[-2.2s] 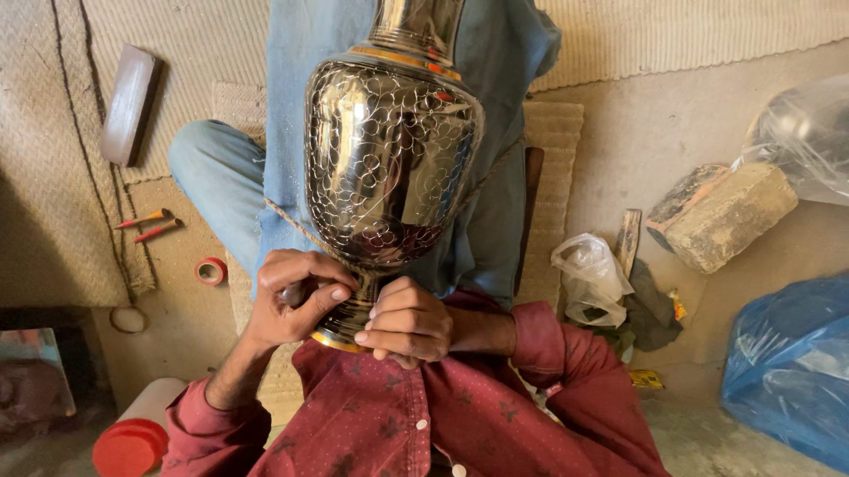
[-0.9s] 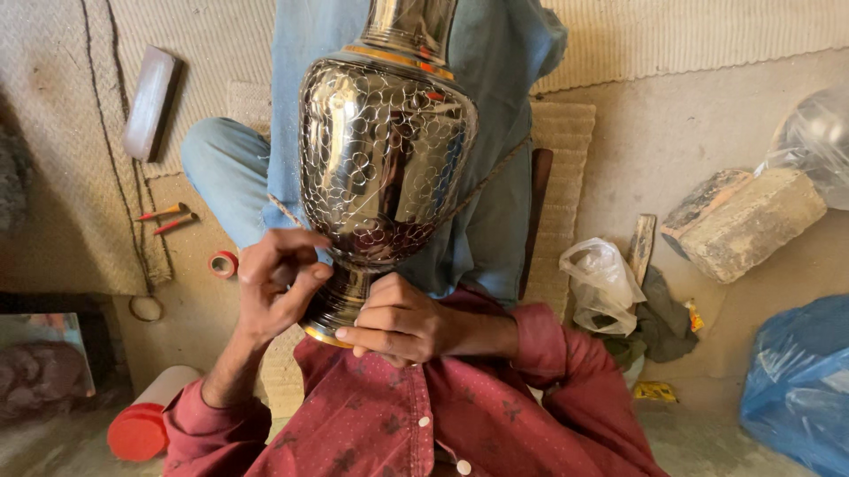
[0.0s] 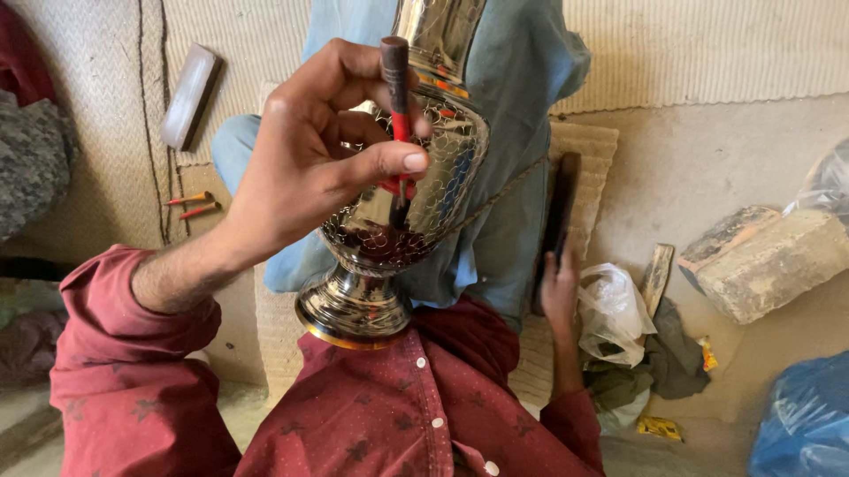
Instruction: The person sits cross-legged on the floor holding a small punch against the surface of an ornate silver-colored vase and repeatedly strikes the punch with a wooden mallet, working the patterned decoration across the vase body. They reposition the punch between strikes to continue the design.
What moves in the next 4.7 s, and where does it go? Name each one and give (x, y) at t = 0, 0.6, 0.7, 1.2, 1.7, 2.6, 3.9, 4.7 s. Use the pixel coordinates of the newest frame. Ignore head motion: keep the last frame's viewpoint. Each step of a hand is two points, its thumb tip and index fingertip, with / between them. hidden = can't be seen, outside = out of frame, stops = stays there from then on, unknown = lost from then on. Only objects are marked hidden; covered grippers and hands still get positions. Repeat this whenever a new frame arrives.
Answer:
metal punch with red band: (399, 126) (421, 152) (427, 159) (436, 171) (453, 174) (487, 186) (486, 191) (418, 172)
dark wooden mallet stick: (558, 232) (667, 169) (692, 182) (717, 157) (687, 135) (609, 204) (678, 179) (565, 148)
left hand: (426, 154)/(410, 70) (436, 175)/(423, 108) (442, 180)/(432, 117) (442, 187)/(456, 129) (447, 192)/(473, 131) (470, 209)/(542, 156) (461, 208)/(526, 163) (427, 173)/(412, 121)
right hand: (548, 241)/(573, 214) (573, 275)/(609, 238) (581, 278)/(646, 215) (613, 242)/(694, 179) (638, 212)/(671, 158) (550, 259)/(614, 208) (583, 241)/(666, 198) (653, 222)/(670, 121)

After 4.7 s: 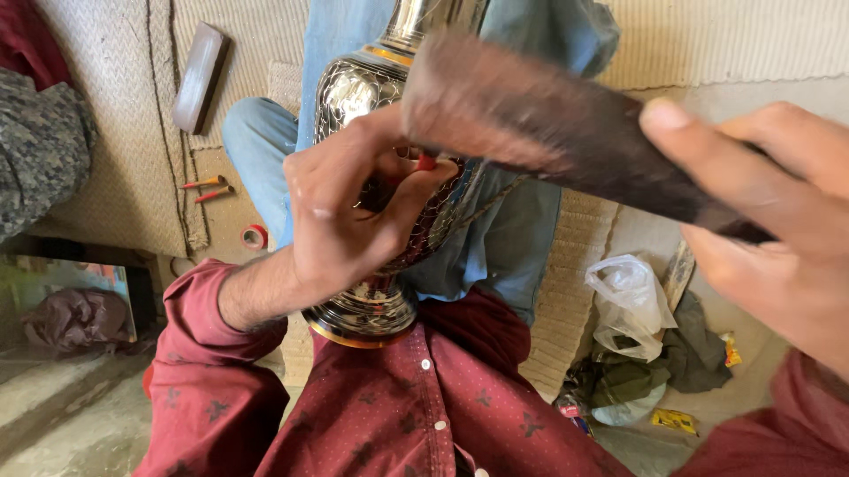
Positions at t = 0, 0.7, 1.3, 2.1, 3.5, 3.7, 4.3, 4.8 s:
metal punch with red band: (427, 160) (426, 152) (495, 165) (498, 224) (483, 145) (440, 140) (464, 140) (511, 166)
dark wooden mallet stick: (584, 139) (593, 114) (746, 141) (592, 258) (625, 188) (632, 128) (640, 120) (713, 200)
left hand: (437, 161)/(420, 107) (446, 153)/(423, 105) (480, 186)/(546, 124) (474, 242)/(567, 234) (472, 160)/(528, 116) (451, 146)/(433, 97) (466, 151)/(477, 98) (480, 177)/(576, 134)
right hand: (680, 215)/(706, 107) (707, 189)/(727, 111) (658, 228)/(748, 160) (553, 270)/(576, 264) (585, 240)/(656, 194) (664, 186)/(724, 150) (706, 196)/(700, 132) (603, 242)/(727, 185)

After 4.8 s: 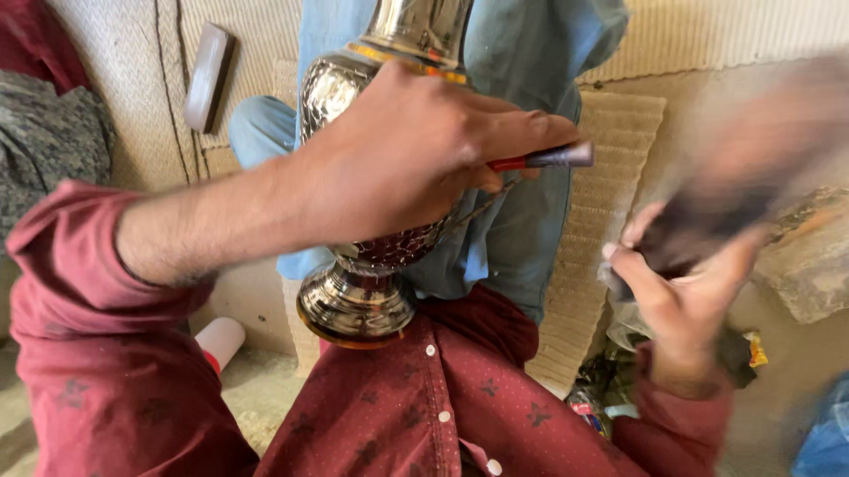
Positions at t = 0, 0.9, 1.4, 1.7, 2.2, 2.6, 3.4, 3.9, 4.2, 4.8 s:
metal punch with red band: (513, 162) (501, 223) (468, 142) (460, 140) (432, 147) (443, 137) (500, 146) (516, 204) (507, 226) (492, 110)
dark wooden mallet stick: (736, 192) (629, 282) (696, 168) (658, 130) (823, 154) (668, 106) (674, 141) (632, 238) (588, 271) (624, 299)
left hand: (483, 173)/(581, 127) (474, 235)/(560, 243) (463, 155)/(502, 79) (456, 145)/(480, 89) (443, 150)/(428, 102) (456, 151)/(435, 81) (492, 164)/(555, 97) (501, 213)/(580, 204) (476, 234)/(511, 243) (478, 136)/(538, 64)
right hand: (617, 237)/(751, 176) (546, 266)/(600, 255) (647, 225)/(750, 201) (672, 198)/(762, 126) (734, 193)/(774, 149) (720, 189)/(762, 98) (648, 203)/(710, 134) (551, 264)/(626, 231) (534, 268)/(617, 267) (539, 244)/(569, 244)

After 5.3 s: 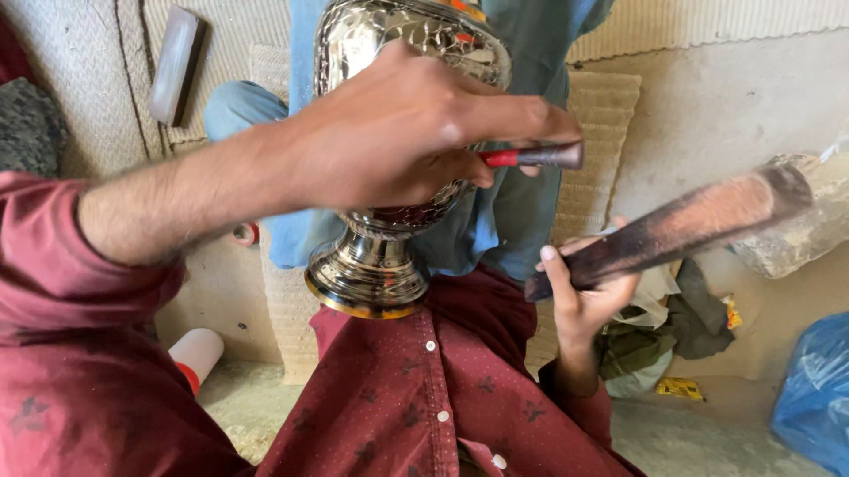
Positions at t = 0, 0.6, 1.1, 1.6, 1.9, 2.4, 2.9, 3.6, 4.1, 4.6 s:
metal punch with red band: (507, 158) (514, 176) (501, 231) (507, 219) (507, 218) (499, 148) (472, 142) (445, 110) (510, 206) (490, 239)
dark wooden mallet stick: (670, 232) (612, 229) (631, 305) (675, 327) (640, 315) (744, 214) (626, 111) (723, 114) (667, 301) (573, 309)
left hand: (477, 180)/(558, 129) (478, 199)/(585, 171) (472, 236)/(560, 258) (477, 233)/(573, 250) (491, 233)/(583, 248) (490, 172)/(563, 101) (451, 154)/(502, 93) (458, 137)/(455, 46) (474, 223)/(579, 215) (455, 243)/(526, 275)
right hand: (552, 252)/(626, 219) (561, 260)/(638, 243) (542, 267)/(569, 260) (566, 272)/(673, 298) (564, 262)/(609, 261) (637, 233)/(787, 209) (644, 188)/(779, 90) (675, 189)/(787, 116) (565, 279)/(677, 300) (550, 283)/(578, 289)

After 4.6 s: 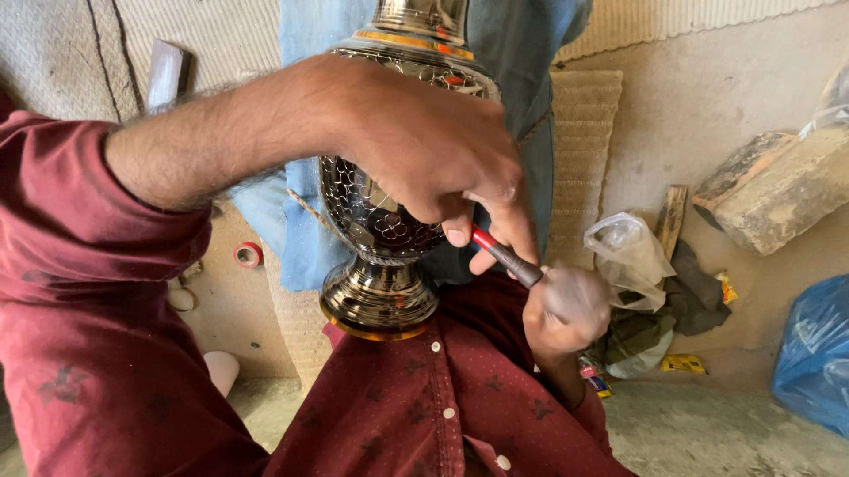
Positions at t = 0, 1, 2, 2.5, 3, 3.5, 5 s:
metal punch with red band: (491, 245) (497, 229) (457, 147) (416, 153) (412, 157) (472, 125) (453, 133)
dark wooden mallet stick: (574, 298) (578, 286) (701, 85) (535, 88) (551, 101) (640, 106) (738, 58)
left hand: (458, 252)/(529, 276) (469, 234)/(550, 266) (435, 163)/(480, 92) (431, 154)/(398, 124) (427, 153)/(386, 111) (464, 141)/(499, 80) (443, 141)/(472, 79)
right hand: (550, 274)/(578, 278) (552, 270)/(606, 280) (636, 153)/(709, 44) (645, 119)/(581, 1) (649, 133)/(623, 22) (644, 179)/(721, 101) (664, 151)/(700, 85)

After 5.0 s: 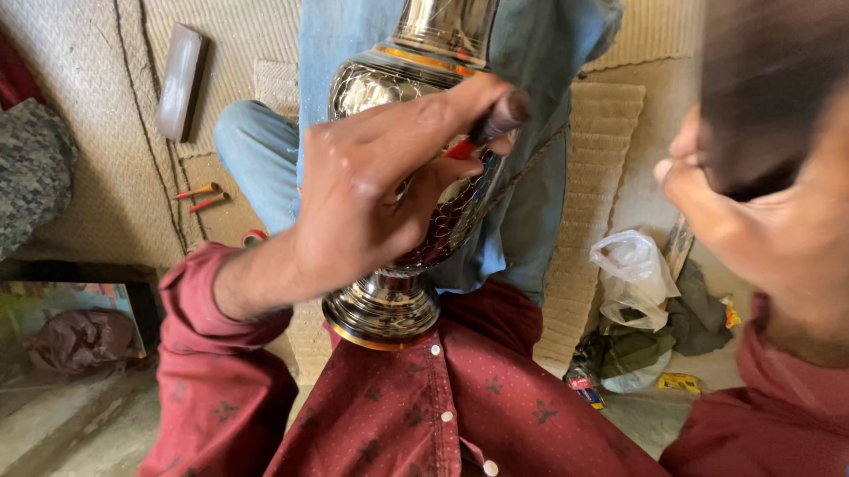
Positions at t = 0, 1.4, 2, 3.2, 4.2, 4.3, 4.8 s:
metal punch with red band: (467, 146) (405, 158) (461, 148) (497, 154) (410, 143) (429, 138) (507, 156)
dark wooden mallet stick: (767, 86) (530, 75) (662, 88) (695, 156) (786, 100) (584, 89) (747, 149)
left hand: (456, 151)/(490, 96) (415, 162)/(355, 125) (461, 160)/(476, 103) (472, 177)/(555, 119) (429, 148)/(391, 100) (431, 153)/(415, 91) (487, 187)/(557, 123)
right hand: (680, 173)/(724, 111) (684, 145)/(650, 49) (681, 178)/(688, 43) (642, 202)/(764, 135) (691, 169)/(697, 47) (685, 166)/(692, 50) (634, 213)/(721, 129)

